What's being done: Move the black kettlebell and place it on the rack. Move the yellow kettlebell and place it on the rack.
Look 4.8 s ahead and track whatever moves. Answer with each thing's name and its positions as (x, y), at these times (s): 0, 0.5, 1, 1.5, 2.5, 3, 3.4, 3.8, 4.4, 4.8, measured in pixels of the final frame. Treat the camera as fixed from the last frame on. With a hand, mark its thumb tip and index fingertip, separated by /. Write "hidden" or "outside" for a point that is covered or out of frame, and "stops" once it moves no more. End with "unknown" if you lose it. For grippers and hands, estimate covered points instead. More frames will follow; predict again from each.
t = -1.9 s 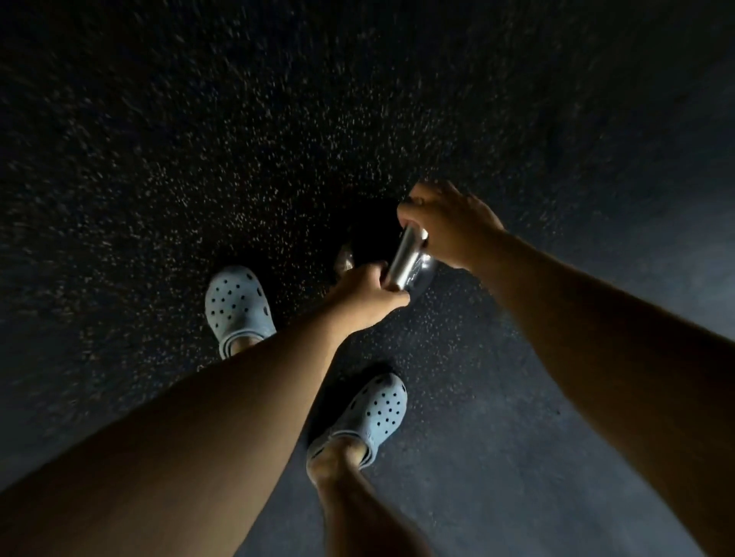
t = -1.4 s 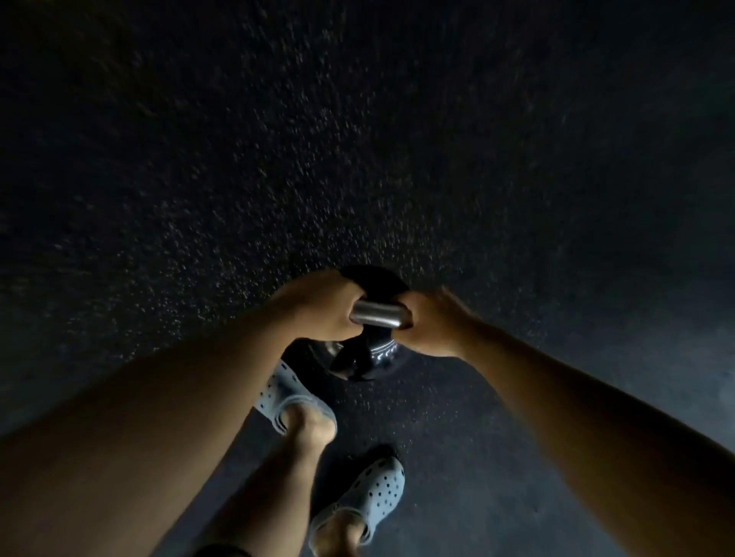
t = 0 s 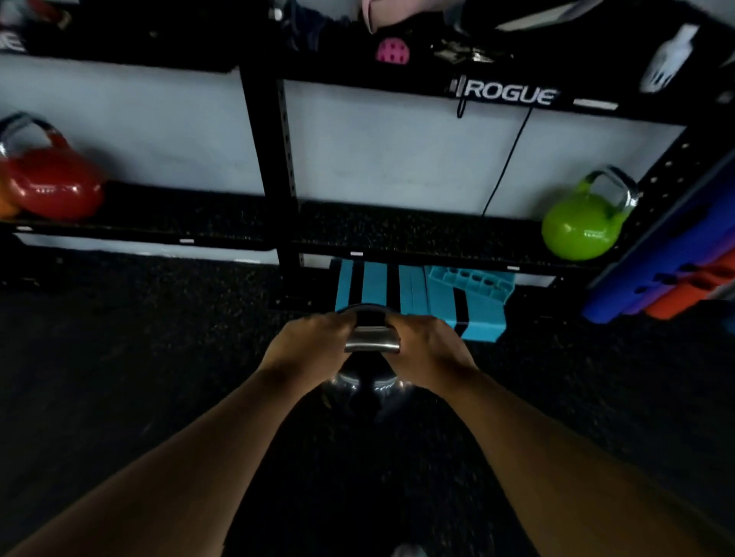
black kettlebell: (369, 365) (364, 241) (360, 197) stops
yellow kettlebell: (189, 533) (189, 533) (189, 533) (189, 533) (189, 533) (189, 533) (189, 533) (192, 537) (200, 470) (164, 333)
left hand: (343, 341)/(347, 330) (349, 213)/(353, 199) (348, 172)/(351, 161) (357, 165)/(356, 159) (262, 239)/(259, 220) (73, 503)/(62, 482) outside outside (110, 467)/(110, 466) (89, 299)/(79, 302)
right hand: (383, 348)/(379, 329) (375, 213)/(371, 198) (370, 178)/(366, 165) (376, 165)/(378, 159) (293, 207)/(282, 192) (126, 418)/(107, 410) (153, 507)/(140, 502) (172, 527)/(173, 518) (150, 436)/(164, 425) (130, 291)/(138, 282)

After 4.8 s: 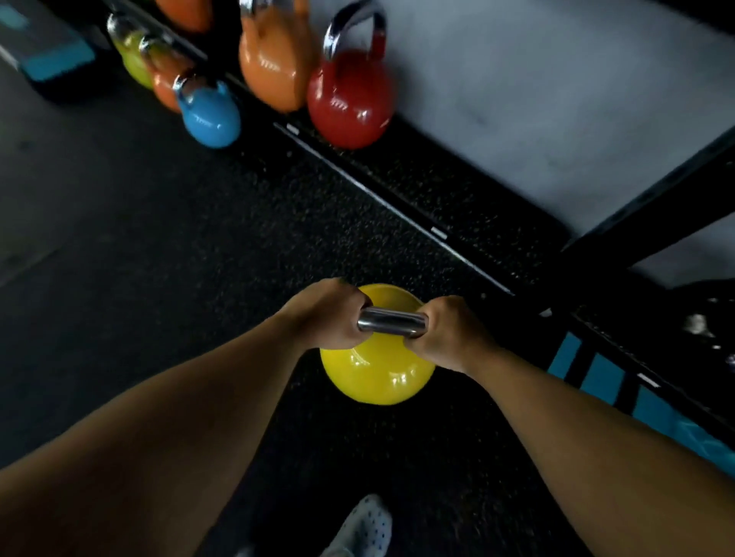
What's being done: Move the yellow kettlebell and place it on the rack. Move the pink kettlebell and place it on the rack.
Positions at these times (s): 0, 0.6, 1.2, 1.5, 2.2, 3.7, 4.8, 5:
yellow kettlebell: (378, 345) (475, 222) (498, 226) (500, 224) (502, 219) hidden hidden hidden
pink kettlebell: outside outside outside outside outside outside outside (0, 551)
left hand: (366, 329)/(355, 327) (485, 162)/(477, 154) (525, 150)/(527, 145) (530, 142)/(536, 140) (533, 142)/(540, 134) outside outside outside
right hand: (410, 342)/(429, 341) (518, 186)/(529, 186) (562, 178)/(566, 168) (568, 168)/(577, 158) (570, 168)/(575, 155) outside outside outside

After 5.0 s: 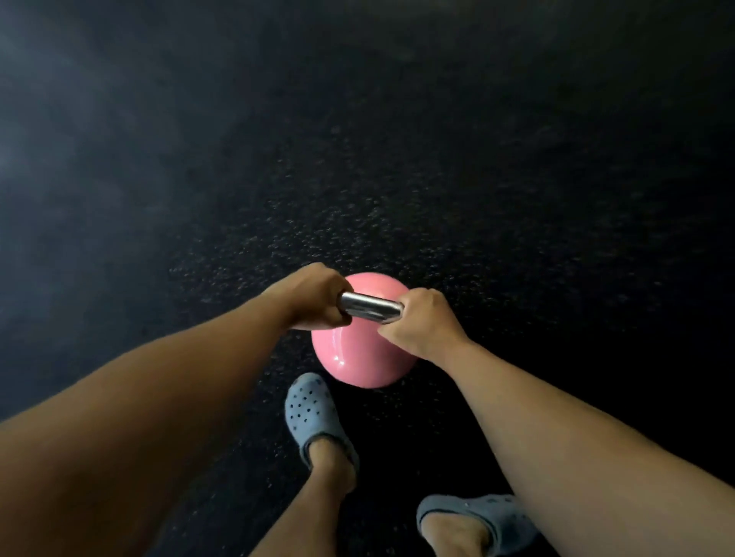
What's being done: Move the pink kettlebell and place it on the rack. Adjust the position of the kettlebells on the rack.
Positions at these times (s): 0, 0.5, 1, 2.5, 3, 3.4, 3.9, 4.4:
pink kettlebell: (365, 330) outside outside outside outside stops
left hand: (342, 317)/(343, 315) outside outside outside unknown
right hand: (386, 327)/(400, 329) outside outside outside unknown

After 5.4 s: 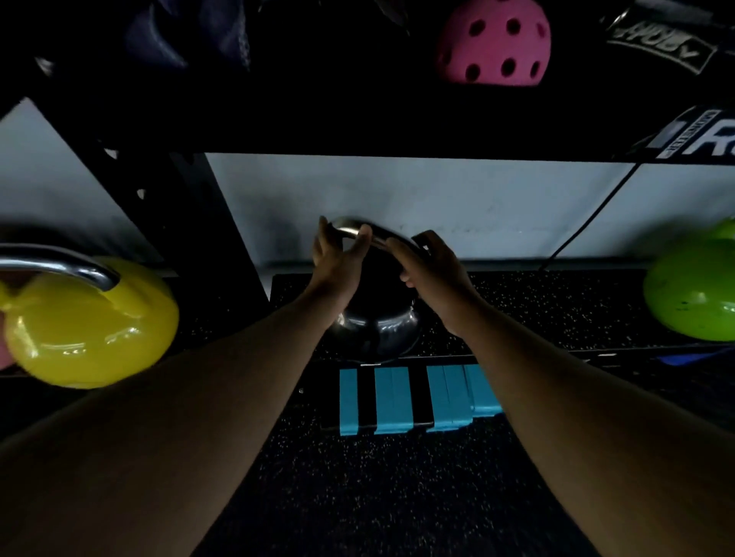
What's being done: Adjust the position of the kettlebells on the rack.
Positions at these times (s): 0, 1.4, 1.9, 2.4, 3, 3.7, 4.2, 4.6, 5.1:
black kettlebell: (374, 304) (335, 296) (335, 299) (336, 300) (344, 287) stops
left hand: (368, 230)/(325, 217) (328, 203)/(328, 190) (334, 214)/(330, 196) (335, 210)/(330, 195) (322, 268)/(323, 268) (42, 310)/(67, 288) outside (10, 232)/(17, 215) (25, 221)/(44, 205)
right hand: (393, 235)/(403, 252) (361, 232)/(352, 221) (359, 231)/(352, 220) (357, 233)/(348, 221) (356, 264)/(363, 252) (100, 308)/(111, 305) outside/(48, 248) outside/(38, 268) (23, 247)/(23, 252)

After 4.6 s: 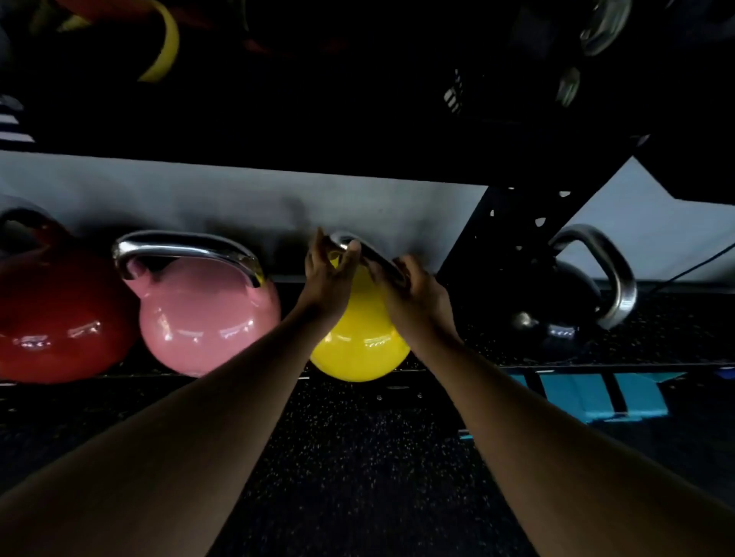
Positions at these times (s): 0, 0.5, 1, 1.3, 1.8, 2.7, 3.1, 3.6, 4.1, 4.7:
yellow kettlebell: (359, 324) (360, 324) (357, 319) (356, 321) (357, 318) (355, 319) (352, 305) stops
pink kettlebell: (207, 312) (207, 312) (207, 312) (207, 312) (207, 312) (207, 312) (207, 312) (207, 312) (224, 311) (220, 314)
left hand: (351, 244)/(324, 227) (364, 235)/(344, 218) (362, 228)/(356, 216) (357, 222)/(351, 209) (355, 222)/(355, 206) (356, 225)/(355, 214) (325, 256)/(325, 229) (167, 239)/(154, 205) (162, 222)/(165, 198) (165, 217)/(164, 198)
right hand: (371, 266)/(383, 278) (398, 260)/(380, 264) (384, 253)/(362, 248) (386, 254)/(369, 240) (386, 256)/(373, 242) (384, 256)/(368, 245) (380, 274)/(392, 248) (227, 265)/(254, 236) (174, 239)/(217, 242) (189, 251)/(188, 256)

